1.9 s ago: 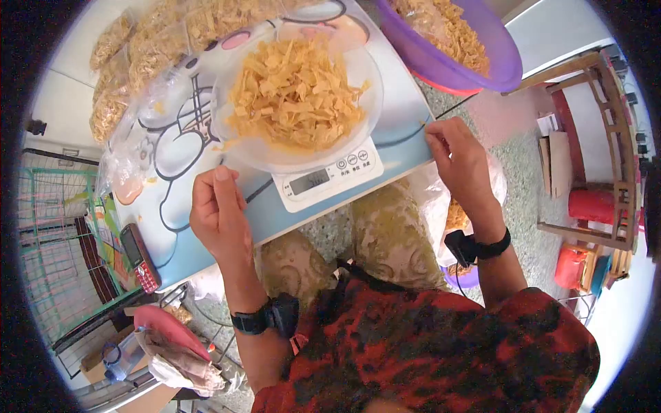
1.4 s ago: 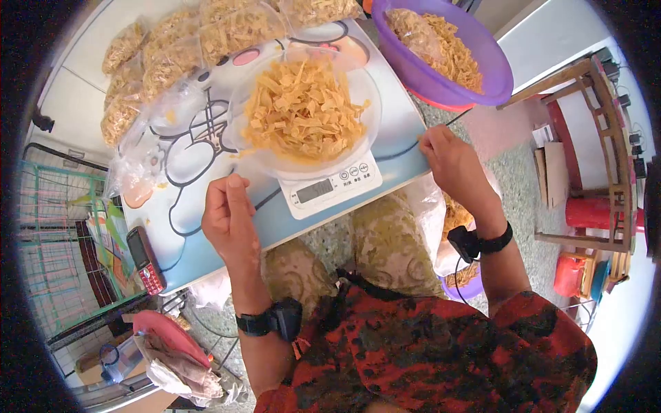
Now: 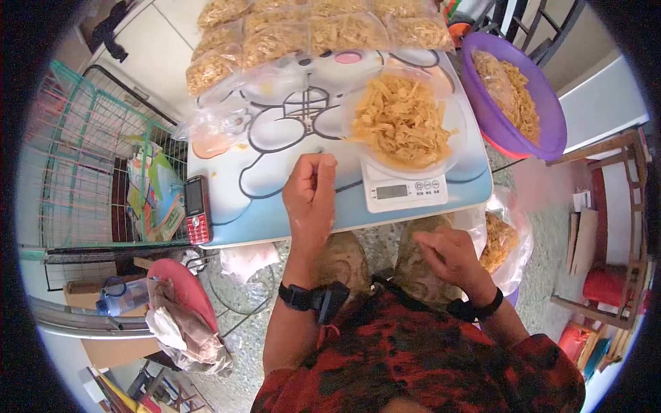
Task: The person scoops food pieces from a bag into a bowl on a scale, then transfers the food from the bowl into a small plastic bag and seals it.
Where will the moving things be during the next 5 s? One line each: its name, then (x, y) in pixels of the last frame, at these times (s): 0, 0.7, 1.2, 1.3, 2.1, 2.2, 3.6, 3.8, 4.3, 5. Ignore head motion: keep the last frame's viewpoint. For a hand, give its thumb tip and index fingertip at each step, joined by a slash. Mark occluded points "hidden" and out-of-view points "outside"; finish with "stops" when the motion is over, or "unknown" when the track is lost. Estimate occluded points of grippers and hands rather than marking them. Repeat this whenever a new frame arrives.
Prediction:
small clear zip bag: (271, 82) (271, 82) (271, 82) (274, 79) (245, 127) (259, 142) (331, 251) (335, 270) (331, 254) (341, 266)
left hand: (329, 159)/(332, 166) (320, 134)/(308, 109) (319, 115)/(305, 89) (318, 115)/(304, 88) (165, 180)/(182, 131) (163, 190)/(182, 137) (253, 264)/(249, 243) (303, 286)/(288, 270) (321, 281)/(330, 270) (328, 289)/(338, 282)
right hand: (426, 245)/(420, 236) (433, 236)/(433, 227) (445, 227)/(443, 217) (449, 226)/(448, 219) (424, 250)/(421, 238) (421, 256)/(418, 243) (405, 269)/(406, 281) (378, 273)/(386, 280) (372, 264)/(349, 274) (344, 274)/(347, 255)

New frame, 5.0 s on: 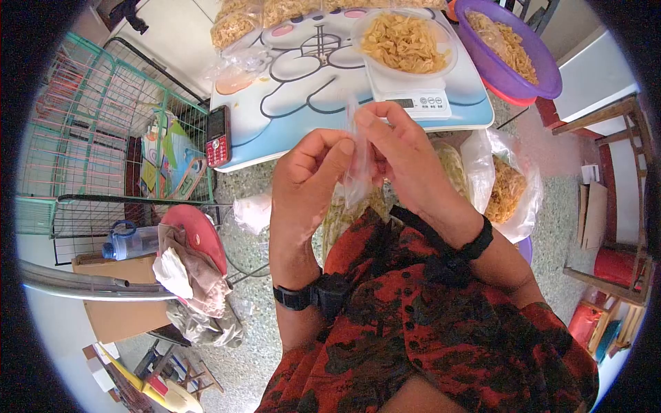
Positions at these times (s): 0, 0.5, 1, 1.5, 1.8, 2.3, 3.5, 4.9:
small clear zip bag: (356, 155) (344, 145) (336, 127) (330, 131) (340, 123) (327, 121) (319, 118) (320, 108)
left hand: (345, 142)/(354, 142) (295, 123)/(299, 132) (313, 119)/(306, 122) (296, 115)/(297, 118) (320, 117)/(310, 114) (292, 131)/(287, 133) (295, 122)/(293, 112) (307, 106)/(303, 94)
right hand: (359, 122)/(361, 122) (379, 125)/(382, 106) (369, 154)/(360, 128) (365, 167)/(356, 151) (357, 159)/(352, 142) (334, 135)/(324, 104) (339, 123)/(349, 105) (351, 151)/(337, 121)

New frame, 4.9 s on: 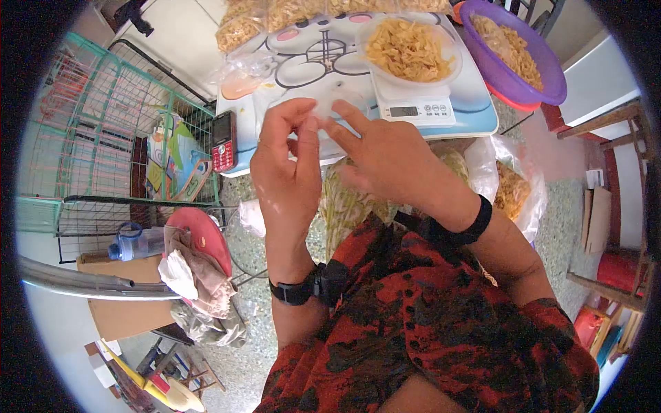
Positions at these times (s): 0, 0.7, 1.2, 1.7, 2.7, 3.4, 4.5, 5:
small clear zip bag: (324, 119) (318, 107) (311, 99) (299, 94) (337, 50) (323, 47) (329, 57) (318, 58)
left hand: (311, 118)/(308, 106) (316, 115)/(301, 111) (294, 93)/(292, 98) (279, 86)/(282, 92) (318, 44)/(325, 53) (307, 44)/(311, 44) (303, 50)/(311, 51) (293, 56)/(301, 53)
right hand: (354, 161)/(341, 131) (346, 148)/(340, 134) (340, 145)/(325, 118) (326, 116)/(312, 97) (434, 53)/(409, 10) (422, 29)/(421, 24) (416, 34)/(414, 23) (415, 38)/(413, 23)

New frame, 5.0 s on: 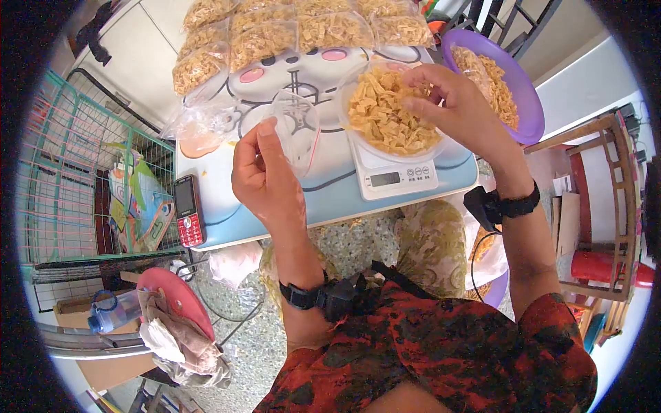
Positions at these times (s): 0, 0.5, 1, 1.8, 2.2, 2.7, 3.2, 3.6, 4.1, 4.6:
small clear zip bag: (293, 129) (302, 130) (300, 131) (313, 136) (309, 154) (297, 156) (291, 160) (287, 161) (286, 155) (283, 151)
handful of yellow food strips: hidden (410, 102) (425, 75) (340, 62) (291, 118) (287, 139) (290, 146) (283, 150) (289, 164) (278, 152)
left hand: (263, 129)/(272, 121) (270, 125)/(278, 118) (266, 128)/(276, 117) (284, 124)/(292, 131) (269, 129)/(284, 132) (265, 130)/(278, 135) (267, 134)/(277, 133) (261, 136)/(268, 133) (263, 136)/(273, 135) (245, 140)/(254, 138)
right hand: (411, 105)/(409, 83) (415, 109)/(405, 86) (436, 74)/(428, 62) (361, 69)/(359, 42) (316, 126)/(307, 102) (317, 152)/(304, 139) (307, 157)/(309, 149) (297, 157)/(301, 150) (300, 162)/(300, 151) (274, 126)/(265, 115)

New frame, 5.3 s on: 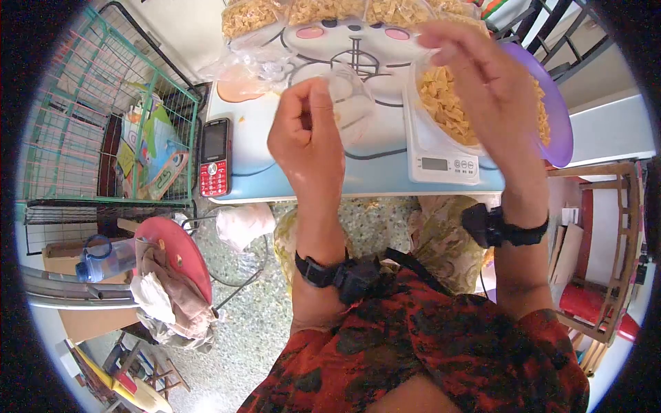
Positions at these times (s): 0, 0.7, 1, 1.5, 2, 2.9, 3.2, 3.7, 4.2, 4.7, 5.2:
small clear zip bag: (348, 105) (371, 102) (368, 102) (369, 102) (367, 102) (369, 102) (368, 102) (367, 102) (365, 101) (363, 100) (373, 98)
handful of yellow food strips: (355, 109) (363, 110) (360, 110) (360, 110) (358, 110) (361, 109) (360, 108) (359, 109) (357, 109) (358, 109) (368, 106)
handful of yellow food strips: hidden hidden hidden hidden hidden hidden hidden (469, 110) (477, 100) (499, 75) (491, 62)
left hand: (317, 85)/(319, 84) (342, 79)/(347, 79) (338, 80)/(344, 80) (340, 81)/(345, 80) (337, 80)/(341, 80) (342, 78)/(346, 78) (340, 80)/(344, 79) (340, 80)/(344, 79) (336, 80)/(341, 77) (328, 78)/(335, 77) (338, 78)/(347, 80)
right hand: (444, 53)/(428, 32) (464, 84)/(458, 53) (465, 75)/(465, 61) (476, 92)/(473, 67) (448, 102)/(441, 76) (492, 88)/(489, 78) (484, 105)/(480, 77) (471, 127)/(462, 86) (485, 101)/(479, 84) (514, 76)/(503, 63) (504, 68)/(494, 50)

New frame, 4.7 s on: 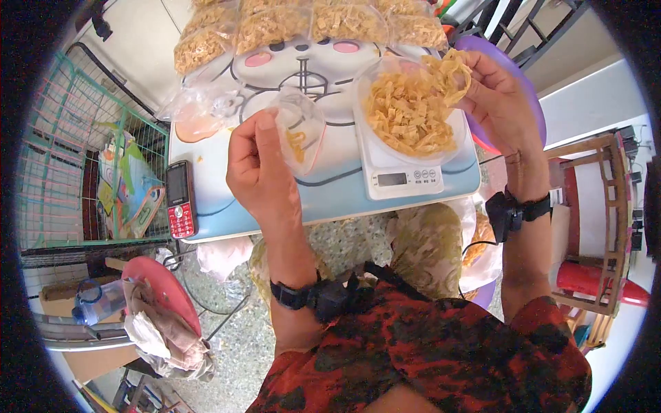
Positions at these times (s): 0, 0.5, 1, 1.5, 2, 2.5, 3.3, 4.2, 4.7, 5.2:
small clear zip bag: (299, 132) (310, 129) (294, 143) (291, 150) (287, 154) (286, 151) (255, 141) (306, 140) stops
handful of yellow food strips: (446, 77) (432, 67) (288, 130) (289, 145) (278, 143) (286, 142) (250, 145) (301, 143) stops
left hand: (261, 117)/(270, 113) (270, 116)/(283, 114) (255, 120)/(268, 119) (253, 124)/(262, 127) (250, 126)/(259, 129) (254, 124)/(262, 123) (212, 144)/(219, 141) (277, 121)/(279, 117) (273, 121)/(277, 119) (271, 121)/(277, 119)
right hand: (463, 76)/(450, 63) (447, 70)/(435, 52) (310, 131)/(301, 114) (296, 149)/(293, 131) (289, 159)/(291, 141) (288, 147)/(292, 130) (424, 76)/(413, 57) (432, 97)/(427, 81) (434, 104)/(425, 76) (413, 116)/(403, 92)

